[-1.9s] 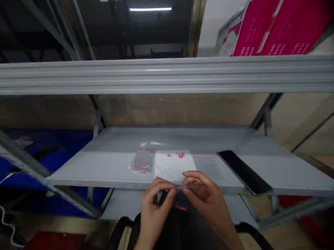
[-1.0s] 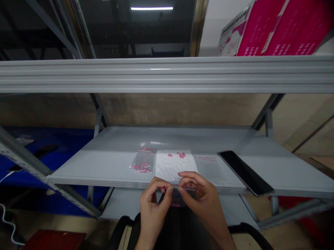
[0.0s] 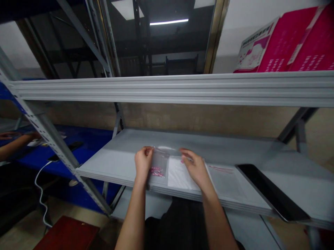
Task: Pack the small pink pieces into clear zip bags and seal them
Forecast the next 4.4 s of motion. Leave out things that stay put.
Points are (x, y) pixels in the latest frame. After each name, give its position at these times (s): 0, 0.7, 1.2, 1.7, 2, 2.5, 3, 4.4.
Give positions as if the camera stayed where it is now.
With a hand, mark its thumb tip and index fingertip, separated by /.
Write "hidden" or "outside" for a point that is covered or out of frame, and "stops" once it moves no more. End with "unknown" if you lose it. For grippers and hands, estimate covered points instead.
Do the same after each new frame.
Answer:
clear zip bag: (225, 181) (232, 179) (218, 179) (196, 178) (193, 179) (195, 185) (198, 194) (189, 183)
left hand: (153, 148)/(153, 149) (227, 186)/(232, 187) (196, 179)/(201, 182) (177, 182)/(179, 175) (197, 193)/(192, 198) (191, 186)/(190, 199) (205, 224)/(195, 178) (193, 186)/(186, 174)
right hand: (182, 156)/(179, 151) (234, 182)/(232, 175) (226, 177)/(221, 183) (202, 189)/(207, 193) (191, 193)/(198, 197) (191, 190)/(194, 201) (202, 200)/(206, 209) (191, 167)/(189, 169)

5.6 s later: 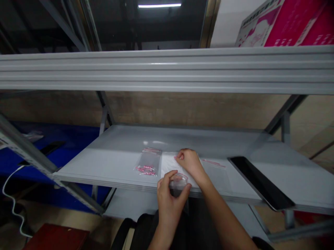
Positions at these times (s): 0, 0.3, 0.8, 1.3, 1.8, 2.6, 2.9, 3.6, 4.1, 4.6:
clear zip bag: (179, 185) (178, 184) (178, 184) (178, 184) (178, 184) (178, 188) (184, 192) (186, 208) (183, 205) (182, 201)
left hand: (185, 184)/(177, 172) (184, 184)/(177, 173) (184, 184)/(177, 172) (184, 183)/(177, 172) (184, 184)/(177, 172) (186, 188)/(177, 174) (190, 200)/(181, 174) (180, 193)/(182, 200) (182, 196)/(184, 204) (176, 193)/(176, 201)
right hand: (178, 158)/(177, 159) (181, 161)/(178, 162) (181, 157)/(173, 153) (180, 167)/(176, 167) (178, 156)/(173, 157) (183, 187)/(182, 186) (192, 189)/(191, 189) (194, 200)/(191, 190) (187, 199)/(188, 202) (187, 195)/(188, 199)

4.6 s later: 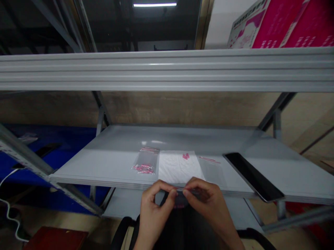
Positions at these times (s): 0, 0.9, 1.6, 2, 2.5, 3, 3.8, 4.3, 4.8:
clear zip bag: (179, 197) (151, 182) (142, 160) (146, 159) stops
clear zip bag: (213, 169) (213, 169) (213, 169) (218, 171) (217, 185) (187, 191) (183, 194) (181, 190) (181, 186)
left hand: (173, 189)/(174, 196) (146, 171)/(145, 173) (168, 151)/(166, 143) (216, 178)/(219, 180) (193, 184)/(207, 187) (173, 176)/(170, 169) (181, 189)/(181, 204) (182, 198)/(175, 188) (185, 189)/(179, 175)
right hand: (184, 190)/(185, 194) (155, 168)/(151, 171) (224, 167)/(223, 167) (220, 169)/(220, 169) (223, 177)/(222, 184) (199, 192)/(199, 197) (181, 197)/(184, 205) (185, 193)/(189, 202) (191, 164)/(193, 171)

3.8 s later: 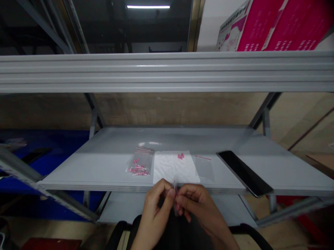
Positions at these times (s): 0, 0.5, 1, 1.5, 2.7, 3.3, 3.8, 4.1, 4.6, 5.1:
clear zip bag: (176, 194) (173, 191) (174, 187) (175, 186) (172, 186) stops
left hand: (174, 189)/(175, 204) (176, 198)/(169, 189) (179, 189)/(173, 176) (180, 187)/(175, 177) (179, 187)/(172, 176) stops
right hand: (175, 197)/(178, 205) (179, 193)/(183, 202) (186, 163)/(187, 170) (183, 157)/(182, 159) (184, 159)/(182, 159) (184, 158)/(180, 157) (182, 158)/(179, 159) (182, 163)/(179, 164) (185, 156)/(183, 158) (185, 158)/(183, 157)

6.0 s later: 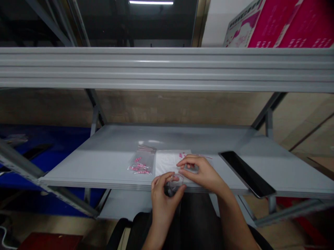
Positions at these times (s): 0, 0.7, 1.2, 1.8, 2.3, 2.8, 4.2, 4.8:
clear zip bag: (174, 185) (175, 186) (178, 191) (184, 200) (186, 208) (175, 199) (143, 159) (143, 159)
clear zip bag: (210, 161) (210, 161) (210, 161) (210, 161) (210, 161) (210, 161) (208, 167) (206, 172)
left hand: (181, 185)/(175, 175) (182, 186)/(175, 175) (187, 199)/(174, 174) (176, 195)/(179, 194) (177, 197)/(179, 204) (170, 192)/(171, 195) (212, 183)/(214, 175) (196, 178)/(187, 165)
right hand: (182, 168)/(178, 167) (183, 160)/(181, 161) (182, 187)/(181, 190) (189, 193)/(188, 185) (180, 198)/(184, 201) (176, 193)/(177, 197) (208, 159)/(205, 158) (215, 171)/(218, 170)

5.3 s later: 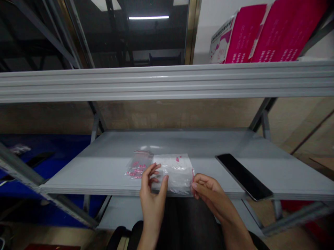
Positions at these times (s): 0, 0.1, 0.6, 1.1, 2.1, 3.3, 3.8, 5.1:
clear zip bag: (177, 178) (172, 179) (176, 189) (173, 195) (174, 191) stops
left hand: (165, 176)/(155, 166) (165, 179)/(157, 171) (173, 189)/(175, 204) (163, 193)/(166, 208) (181, 187)/(170, 177) stops
right hand: (191, 183)/(194, 190) (187, 182)/(191, 190) (175, 200)/(180, 201) (180, 191)/(185, 203) (179, 159)/(180, 162) (177, 168)/(175, 167) (181, 160)/(177, 160) (174, 165)/(173, 166)

